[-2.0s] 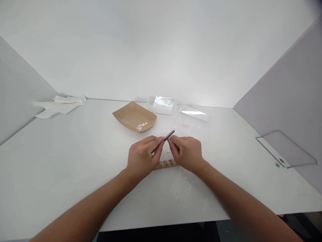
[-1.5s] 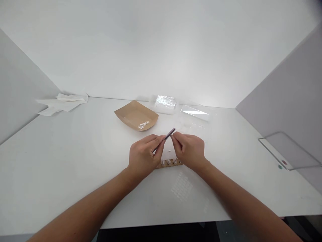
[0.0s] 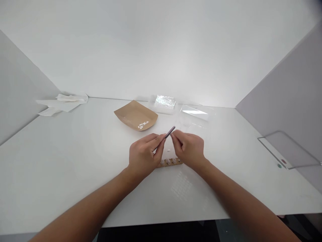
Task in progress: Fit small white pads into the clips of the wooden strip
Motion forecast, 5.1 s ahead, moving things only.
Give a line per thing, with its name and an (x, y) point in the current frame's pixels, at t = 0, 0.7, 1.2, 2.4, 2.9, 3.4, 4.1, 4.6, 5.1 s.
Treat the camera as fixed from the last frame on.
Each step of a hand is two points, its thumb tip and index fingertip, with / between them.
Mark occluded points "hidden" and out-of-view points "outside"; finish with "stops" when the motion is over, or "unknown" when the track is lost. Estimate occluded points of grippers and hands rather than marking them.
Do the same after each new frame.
small white pad: (172, 133) (170, 136) (170, 136) (169, 141) (174, 135) (173, 135) (174, 136) (173, 136) (172, 138)
right hand: (174, 135)/(180, 146) (173, 135)/(179, 145) (173, 136)/(178, 146) (172, 140)/(170, 147) (175, 137)/(177, 146) (176, 137)/(180, 147) stops

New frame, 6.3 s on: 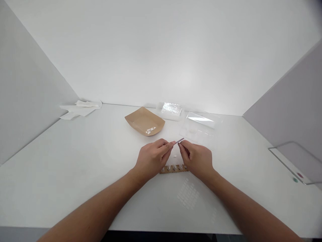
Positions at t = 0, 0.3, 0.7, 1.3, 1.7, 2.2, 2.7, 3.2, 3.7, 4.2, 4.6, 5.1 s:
small white pad: (178, 143) (178, 144) (182, 142) (177, 143) (177, 147) (178, 144) (177, 144) (183, 140) stops
right hand: (182, 145)/(187, 155) (182, 145)/(187, 155) (183, 141)/(183, 149) (181, 144)/(177, 146) (180, 146)/(181, 149) (181, 145)/(182, 148) (180, 145)/(182, 150) (185, 141)/(187, 145) stops

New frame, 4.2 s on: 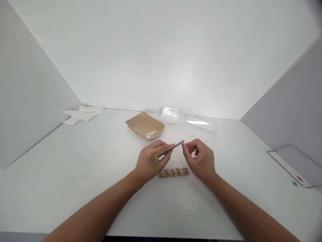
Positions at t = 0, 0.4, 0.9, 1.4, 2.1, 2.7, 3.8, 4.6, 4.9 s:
black nail file: (171, 149) (170, 150) (170, 149) (170, 149) (170, 149) (170, 149) (169, 149) (166, 145) (163, 149)
small white pad: (183, 144) (185, 142) (184, 143) (179, 147) (177, 149) (182, 147) stops
left hand: (171, 151)/(176, 146) (170, 152)/(175, 146) (171, 151)/(175, 146) (171, 152)/(175, 146) (170, 151)/(175, 146) (170, 152)/(176, 148) (166, 151)/(174, 148) (166, 148)/(168, 143) (166, 146)/(168, 144)

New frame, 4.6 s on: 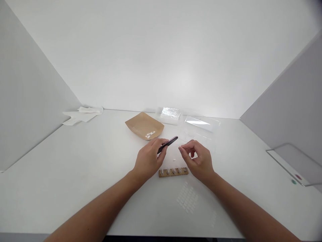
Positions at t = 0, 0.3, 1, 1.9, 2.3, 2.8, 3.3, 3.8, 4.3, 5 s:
black nail file: (166, 145) (163, 149) (157, 148) stops
small white pad: (180, 147) (180, 148) (176, 150) (177, 152) (177, 154) (178, 157) (174, 150) (174, 154) stops
left hand: (165, 148)/(168, 143) (165, 146)/(167, 144) (174, 151)/(176, 149) (177, 153)/(172, 150) (178, 154)/(170, 149) (179, 157)/(171, 152) (172, 154)/(173, 153) (171, 156)/(173, 157) (172, 156)/(176, 155) (172, 157)/(177, 156)
right hand: (182, 149)/(184, 152) (182, 149)/(183, 151) (180, 151)/(184, 158) (175, 156)/(177, 152) (175, 158)/(177, 152) (176, 163)/(179, 157) (187, 175)/(190, 164) (189, 177)/(190, 167) stops

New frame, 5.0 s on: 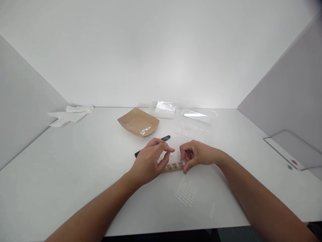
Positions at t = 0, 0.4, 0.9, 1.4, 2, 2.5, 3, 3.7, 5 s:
small white pad: (170, 151) (170, 152) (170, 152) (170, 153) (169, 153) (169, 152) (169, 152) (168, 149) (173, 163)
left hand: (168, 154)/(173, 152) (167, 154)/(173, 152) (167, 155)/(173, 153) (167, 155)/(173, 153) (168, 155)/(173, 154) (167, 155)/(169, 153) (166, 156)/(169, 146) (166, 151)/(168, 147) (171, 168)/(172, 167)
right hand: (185, 175)/(186, 162) (184, 169)/(181, 159) (183, 166)/(181, 164) (182, 166)/(184, 168) (183, 167)/(184, 167) (182, 165)/(183, 164) (182, 166)/(187, 165) (184, 168)/(183, 163) (184, 173)/(182, 165)

